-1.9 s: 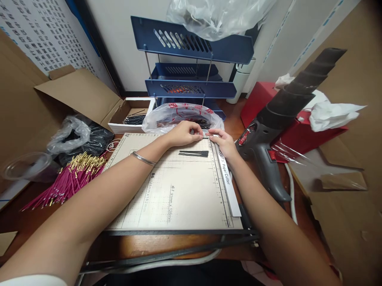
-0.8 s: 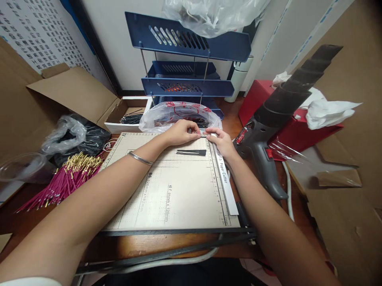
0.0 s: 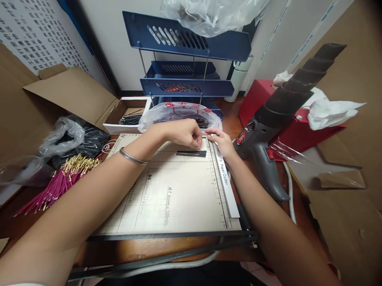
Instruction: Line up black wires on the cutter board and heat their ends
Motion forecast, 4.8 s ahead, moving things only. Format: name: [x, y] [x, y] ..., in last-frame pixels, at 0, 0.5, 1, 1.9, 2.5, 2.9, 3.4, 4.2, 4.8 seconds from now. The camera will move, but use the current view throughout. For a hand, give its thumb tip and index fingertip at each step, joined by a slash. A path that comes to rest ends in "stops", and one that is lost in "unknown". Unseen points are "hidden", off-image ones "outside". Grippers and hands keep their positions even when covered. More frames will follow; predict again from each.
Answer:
thin black wire: [192, 151] [194, 144] [196, 140] [196, 140] [196, 140] hidden hidden hidden hidden
thin black wire: hidden hidden hidden hidden hidden [191, 151] [191, 152] [195, 143] [195, 141]
left hand: [197, 147]/[197, 149] [196, 142]/[197, 145] [197, 138]/[199, 140] [199, 137]/[199, 138] [199, 136]/[199, 137] [194, 148]/[195, 150] [194, 148]/[195, 151] [195, 140]/[195, 144] [196, 139]/[197, 142]

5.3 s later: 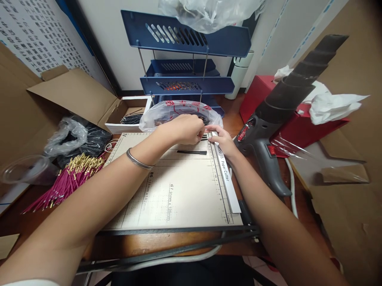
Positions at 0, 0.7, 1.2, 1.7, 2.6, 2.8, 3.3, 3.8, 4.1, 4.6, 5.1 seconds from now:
thin black wire: hidden hidden hidden [192, 150] [193, 150] [193, 149] [193, 150] [193, 146] [195, 143] stops
left hand: [198, 137]/[198, 140] [199, 136]/[199, 139] [201, 136]/[200, 139] [198, 149]/[200, 152] [198, 148]/[199, 152] [197, 147]/[199, 151] [199, 146]/[199, 151] [197, 142]/[199, 146] [198, 140]/[199, 143] stops

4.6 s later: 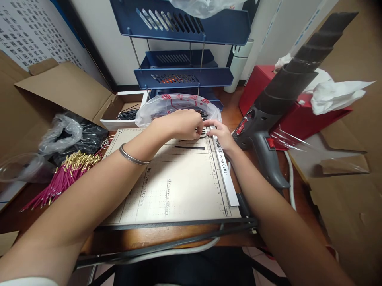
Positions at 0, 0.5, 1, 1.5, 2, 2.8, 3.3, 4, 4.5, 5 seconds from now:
left hand: [196, 135]/[196, 137] [196, 134]/[197, 137] [197, 133]/[198, 136] [197, 134]/[198, 136] [195, 140]/[200, 145] [198, 144]/[200, 148] [198, 137]/[199, 140] [197, 146]/[201, 146] [193, 147]/[198, 148] [194, 146]/[196, 147]

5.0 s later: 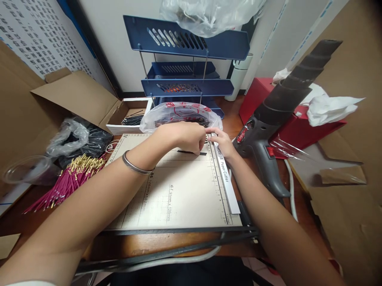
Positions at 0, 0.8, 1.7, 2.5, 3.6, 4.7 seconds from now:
left hand: [196, 151]/[197, 152] [199, 144]/[197, 149] [199, 142]/[199, 147] [197, 144]/[197, 147] [195, 141]/[194, 145] [195, 141]/[195, 146]
right hand: [208, 137]/[204, 131] [208, 137]/[203, 131] [208, 137]/[203, 131] [208, 137]/[204, 131] [210, 145]/[203, 129] [210, 145]/[203, 130]

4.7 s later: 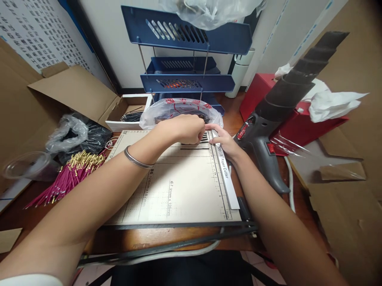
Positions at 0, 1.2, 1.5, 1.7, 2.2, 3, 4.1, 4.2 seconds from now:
left hand: [195, 138]/[196, 143] [199, 138]/[200, 142] [199, 138]/[200, 142] [199, 138]/[200, 142] [203, 140]/[200, 142] [197, 143]/[200, 144] [194, 144]/[196, 146] [193, 143]/[195, 145]

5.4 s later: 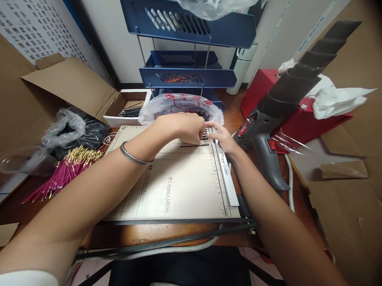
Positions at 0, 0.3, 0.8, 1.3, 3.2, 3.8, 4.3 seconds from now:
left hand: [198, 142]/[196, 144] [200, 143]/[196, 145] [196, 145]/[196, 146] [196, 145]/[196, 145] [194, 141]/[197, 144] [207, 126]/[199, 131] [199, 117]/[189, 126]
right hand: [206, 136]/[203, 127] [206, 136]/[203, 127] [206, 135]/[203, 127] [206, 134]/[203, 127] [210, 143]/[204, 125] [211, 133]/[207, 125] [211, 134]/[208, 125]

